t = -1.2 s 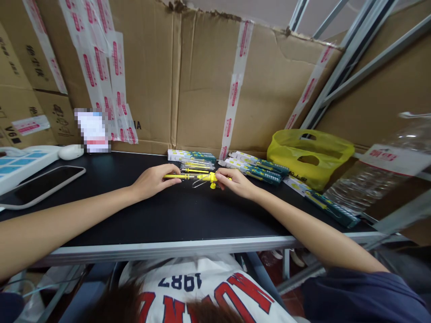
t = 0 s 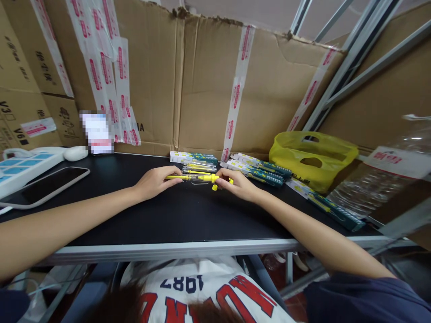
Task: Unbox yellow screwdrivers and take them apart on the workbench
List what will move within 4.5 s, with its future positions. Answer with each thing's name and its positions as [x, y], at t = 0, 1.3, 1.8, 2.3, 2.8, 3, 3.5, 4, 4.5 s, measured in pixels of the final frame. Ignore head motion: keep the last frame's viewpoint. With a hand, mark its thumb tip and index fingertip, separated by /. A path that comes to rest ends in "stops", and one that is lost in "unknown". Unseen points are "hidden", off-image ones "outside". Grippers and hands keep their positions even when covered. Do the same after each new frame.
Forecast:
small yellow end cap: [215, 178] [215, 179] [215, 179] [216, 179] [217, 178] [217, 178] [217, 179] [218, 177] [232, 167]
right hand: [216, 181]/[217, 184] [216, 180]/[219, 186] [217, 180]/[218, 183] [216, 185]/[219, 177] [216, 182]/[217, 183] [216, 184]/[218, 178] [216, 182]/[217, 184] [216, 185]/[216, 178] [228, 171]/[231, 167]

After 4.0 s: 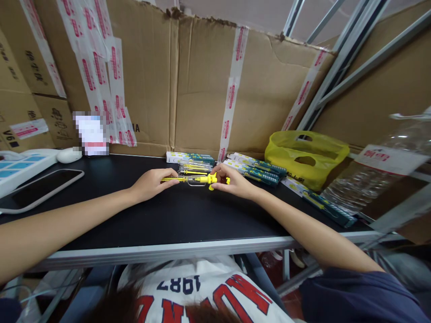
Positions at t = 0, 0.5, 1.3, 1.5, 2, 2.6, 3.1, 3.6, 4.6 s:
small yellow end cap: [214, 178] [228, 167] [235, 178] [234, 180] hidden hidden hidden hidden hidden
metal wire clip: [195, 184] [195, 184] [195, 185] [196, 186] [197, 187] [199, 192] [190, 178] [187, 181] [196, 188]
yellow plastic collar: [204, 179] [204, 179] [205, 181] [205, 181] [206, 182] [205, 185] [198, 168] [194, 171] [194, 177]
right hand: [212, 185]/[212, 178] [224, 171]/[227, 167] [236, 182]/[235, 180] [236, 182]/[235, 180] [212, 182]/[214, 188] [208, 193]/[211, 189] [195, 175]/[200, 175] [190, 185]/[186, 184] [195, 182]/[197, 180]

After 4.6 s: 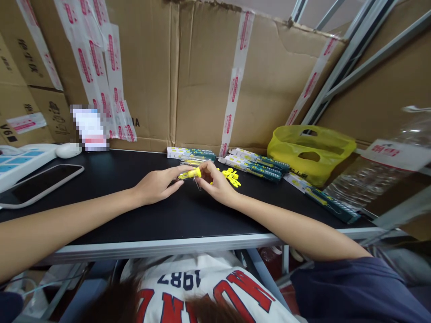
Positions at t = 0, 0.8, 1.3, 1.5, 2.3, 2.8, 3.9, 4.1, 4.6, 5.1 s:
yellow screwdriver: [184, 176] [182, 181] [180, 185] [185, 190] [169, 173] [170, 174] [178, 182] [178, 182] [179, 182] [180, 180]
metal wire clip: [197, 183] [193, 190] [193, 193] [198, 194] [184, 174] hidden hidden hidden hidden hidden
yellow plastic collar: [195, 172] [191, 180] [188, 185] [192, 189] [179, 170] [181, 171] [188, 182] [188, 182] [191, 181] [195, 177]
left hand: [181, 182]/[190, 168] [189, 185]/[185, 180] [184, 191]/[183, 186] [187, 195]/[186, 189] [175, 178]/[175, 171] [176, 179]/[176, 172] [183, 188]/[185, 182] stops
right hand: [196, 178]/[198, 175] [194, 182]/[189, 180] [193, 184]/[188, 185] [192, 186]/[189, 187] [185, 171]/[179, 167] [183, 166]/[181, 164] [188, 190]/[192, 180] [190, 189]/[193, 181] [194, 188]/[195, 180] [196, 184]/[199, 175]

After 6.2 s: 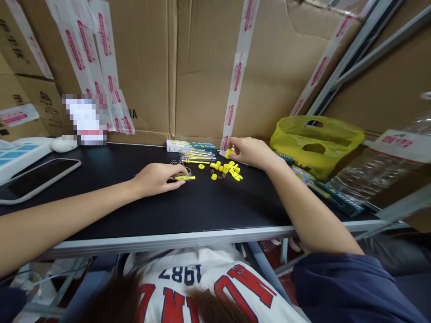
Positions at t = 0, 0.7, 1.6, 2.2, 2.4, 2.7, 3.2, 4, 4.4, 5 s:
yellow plastic collar: [230, 153] [237, 165] hidden hidden hidden hidden hidden hidden hidden hidden
right hand: [231, 155]/[230, 151] [240, 170]/[236, 163] [193, 180]/[195, 180] [197, 181]/[197, 183] [199, 179]/[199, 181] [200, 177]/[201, 178] [207, 167]/[209, 170] [236, 175]/[233, 174] [235, 171]/[231, 173] [203, 171]/[207, 171]

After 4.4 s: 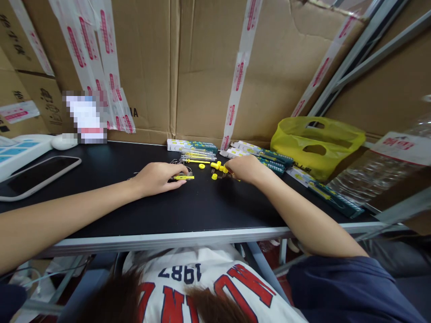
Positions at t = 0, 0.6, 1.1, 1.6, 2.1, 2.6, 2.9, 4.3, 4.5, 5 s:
yellow screwdriver: [180, 178] [181, 179] [181, 172] [183, 167] [182, 166] [181, 165] [181, 163] [181, 178] [183, 182] [180, 182]
clear screwdriver handle tube: hidden hidden [192, 169] [200, 162] [200, 162] [200, 160] [202, 156] [212, 124] [196, 134] [191, 143]
left hand: [183, 182]/[185, 175] [185, 183]/[188, 175] [185, 175]/[185, 169] [182, 170]/[182, 169] [183, 169]/[184, 167] [184, 169]/[185, 166] [185, 168]/[184, 163] [185, 179]/[185, 178] [185, 180]/[185, 178] [185, 183]/[184, 182]
right hand: [235, 171]/[231, 173] [204, 171]/[207, 171] [199, 171]/[202, 170] [208, 164]/[210, 161] [207, 163]/[210, 160] [208, 162]/[212, 157] [211, 152]/[214, 150] [212, 134]/[211, 126] [200, 139]/[196, 135] [193, 148]/[188, 144]

